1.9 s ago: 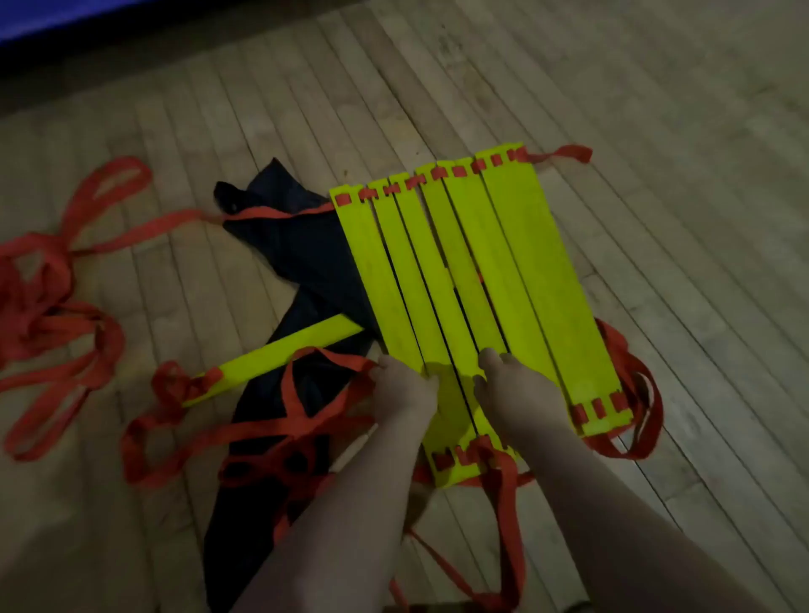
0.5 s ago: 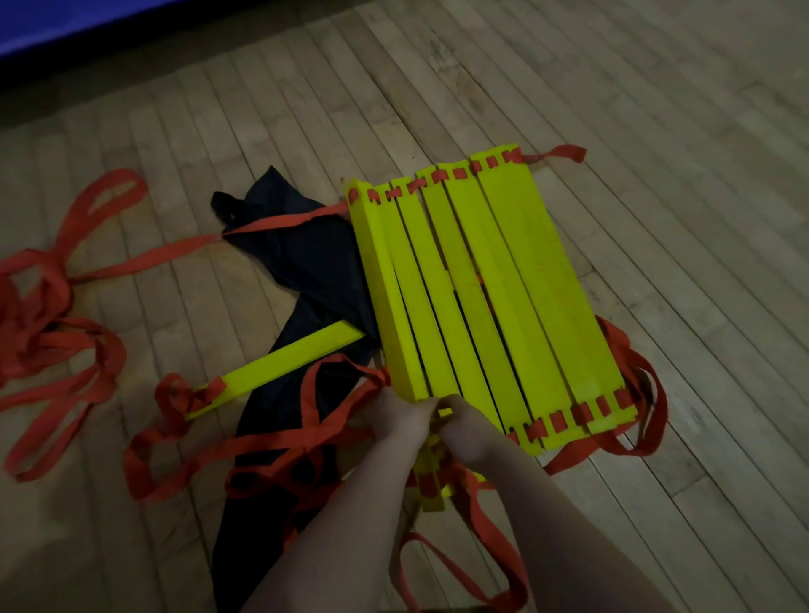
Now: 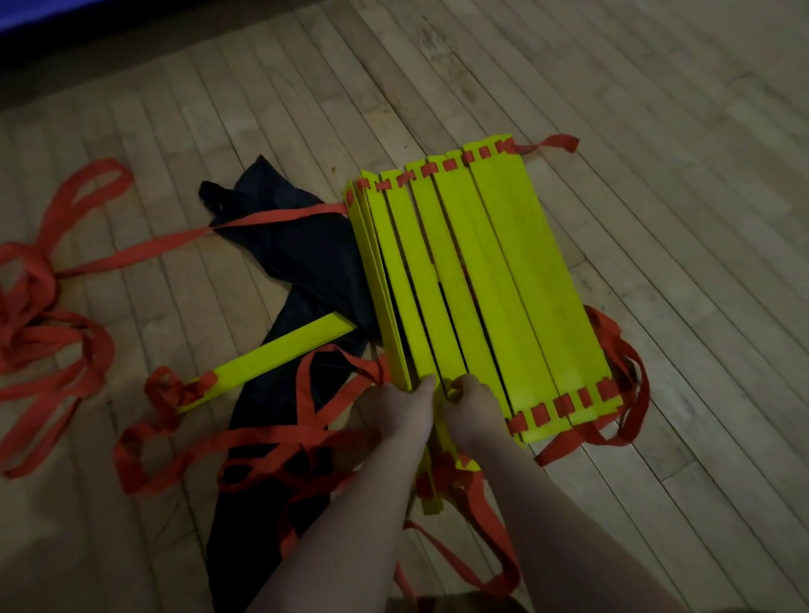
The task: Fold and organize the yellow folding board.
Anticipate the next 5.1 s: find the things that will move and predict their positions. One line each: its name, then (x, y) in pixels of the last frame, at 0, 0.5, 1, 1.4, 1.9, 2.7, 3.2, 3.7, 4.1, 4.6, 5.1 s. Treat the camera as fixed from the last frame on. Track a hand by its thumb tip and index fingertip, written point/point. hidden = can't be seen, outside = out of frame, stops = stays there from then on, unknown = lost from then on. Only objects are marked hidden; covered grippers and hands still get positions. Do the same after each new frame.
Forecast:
yellow slatted folding board: (470, 301) (467, 307) (459, 312) (453, 336) (449, 340) (450, 344) (445, 352) (449, 354) (448, 356) (442, 364) (444, 373)
left hand: (427, 373)/(402, 386) (430, 383)/(413, 390) (431, 373)/(395, 380) (422, 380)/(406, 384) (418, 393)/(400, 389) (436, 393)/(416, 385) (437, 392)/(421, 394) (438, 409)/(434, 403) (439, 420)/(432, 402) (435, 416)/(413, 402) (457, 427)/(439, 405)
right hand: (442, 396)/(451, 387) (424, 426)/(421, 420) (431, 392)/(433, 387) (426, 393)/(422, 414) (428, 394)/(439, 390) (448, 405)/(425, 396) (419, 367)/(416, 382) (453, 364)/(457, 372) (433, 366)/(437, 371) (441, 366)/(461, 368) (454, 369)/(448, 373)

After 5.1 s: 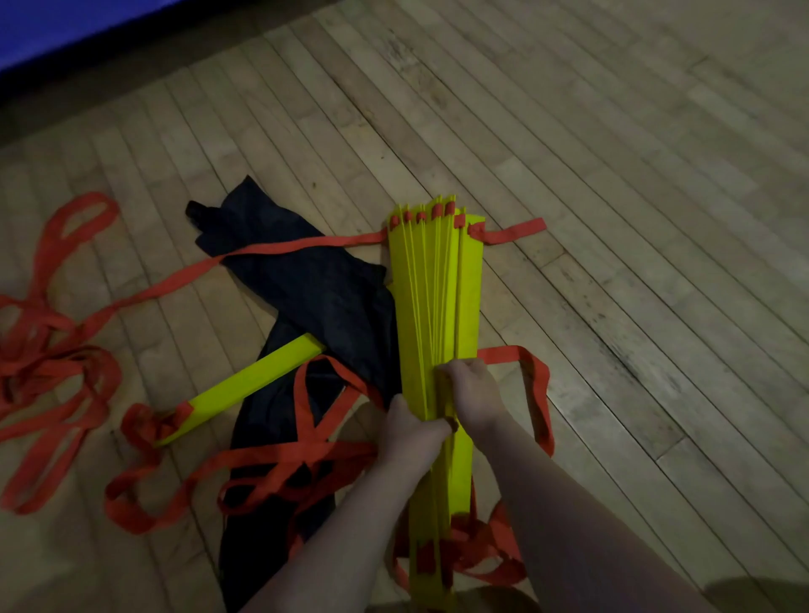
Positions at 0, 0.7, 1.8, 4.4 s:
right hand: (443, 368)/(439, 373) (467, 371)/(484, 375) (413, 350)/(419, 345) unknown

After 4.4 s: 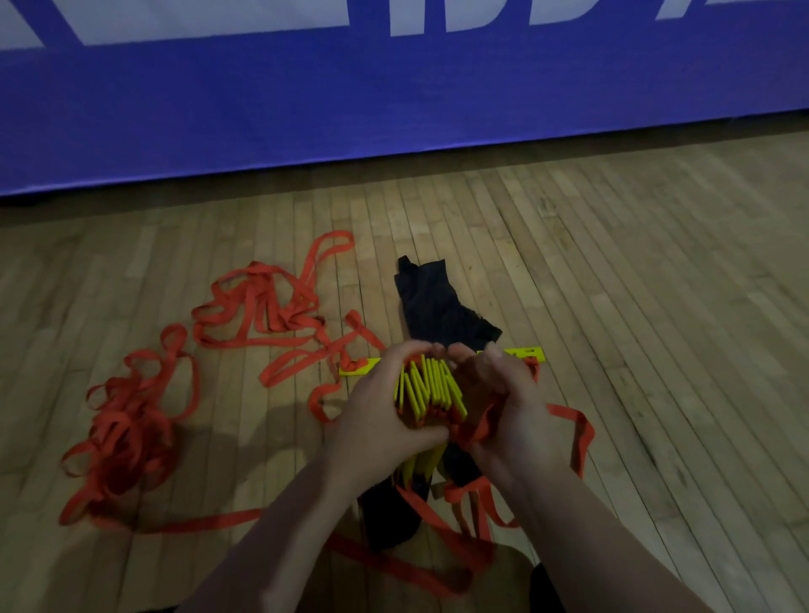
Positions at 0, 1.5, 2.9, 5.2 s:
yellow slatted folding board: (426, 404) (423, 395) (440, 417) (468, 389)
long red strap: (360, 331) (385, 337) (396, 335) (477, 343)
left hand: (452, 421)/(441, 353) (396, 346)/(400, 333) (379, 328)/(394, 334) (463, 370)/(447, 373)
right hand: (478, 343)/(447, 358) (396, 414)/(403, 366) (414, 411)/(421, 381) (477, 345)/(478, 304)

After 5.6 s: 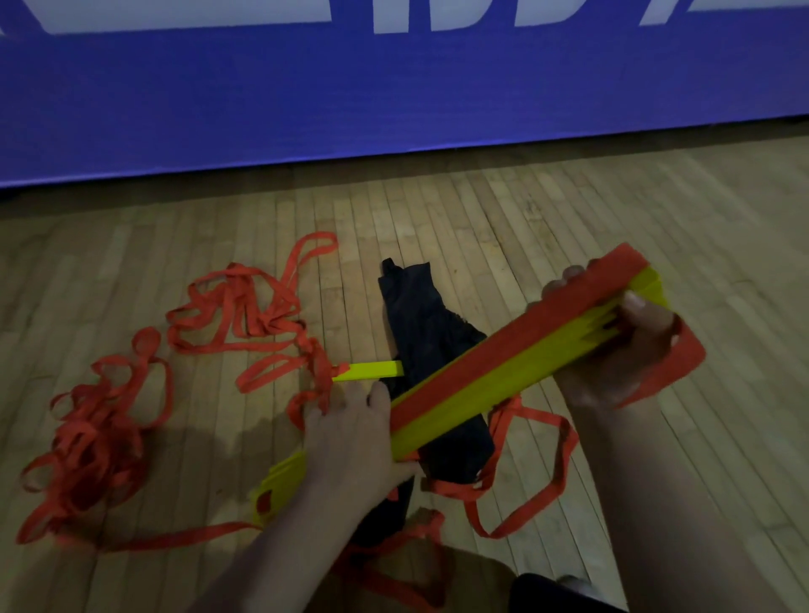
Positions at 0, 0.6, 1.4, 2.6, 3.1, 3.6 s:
yellow slatted folding board: (468, 386) (516, 348) (587, 343) hidden hidden (599, 358)
long red strap: (487, 354) (496, 330) (491, 364) hidden hidden (417, 395)
left hand: (426, 456)/(383, 374) (457, 444)/(436, 406) (414, 410)/(379, 409) unknown

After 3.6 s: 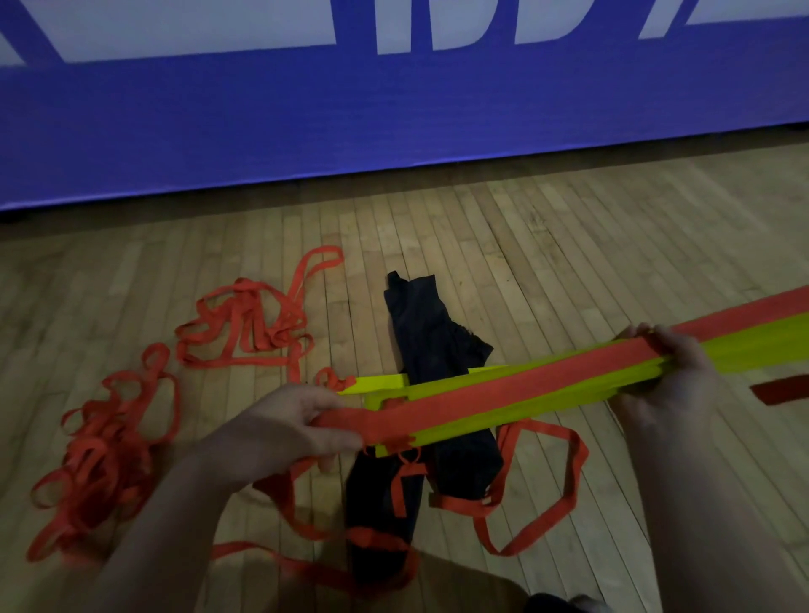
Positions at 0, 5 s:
yellow slatted folding board: (607, 373) (406, 387)
long red strap: (423, 413) (381, 350)
right hand: (646, 326)/(652, 331) (388, 374)/(431, 428)

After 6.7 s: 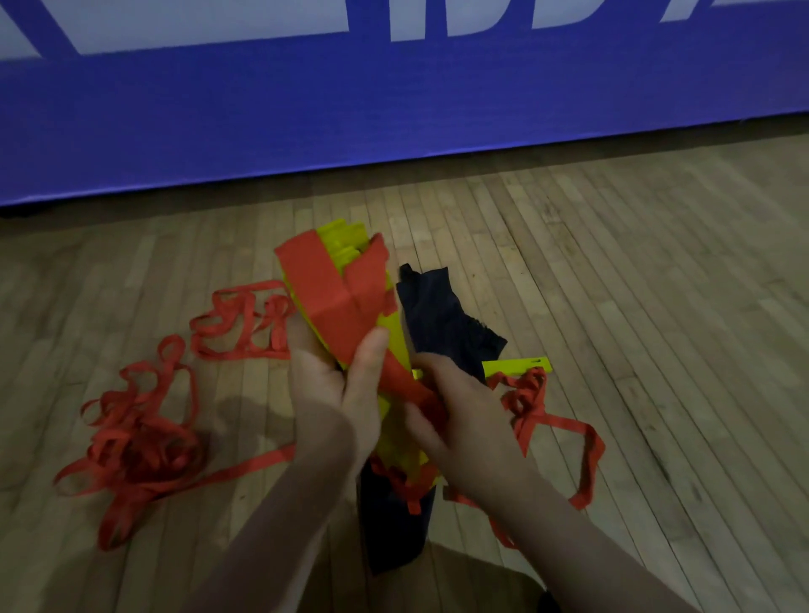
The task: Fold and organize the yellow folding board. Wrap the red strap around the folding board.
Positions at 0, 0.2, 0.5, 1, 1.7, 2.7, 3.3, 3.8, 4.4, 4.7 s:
long red strap: (394, 377) (422, 365) (426, 362) (439, 314) hidden hidden hidden hidden hidden hidden
right hand: (398, 405)/(396, 366) (451, 360)/(435, 368) (463, 361)/(447, 356) (476, 261)/(479, 274) unknown

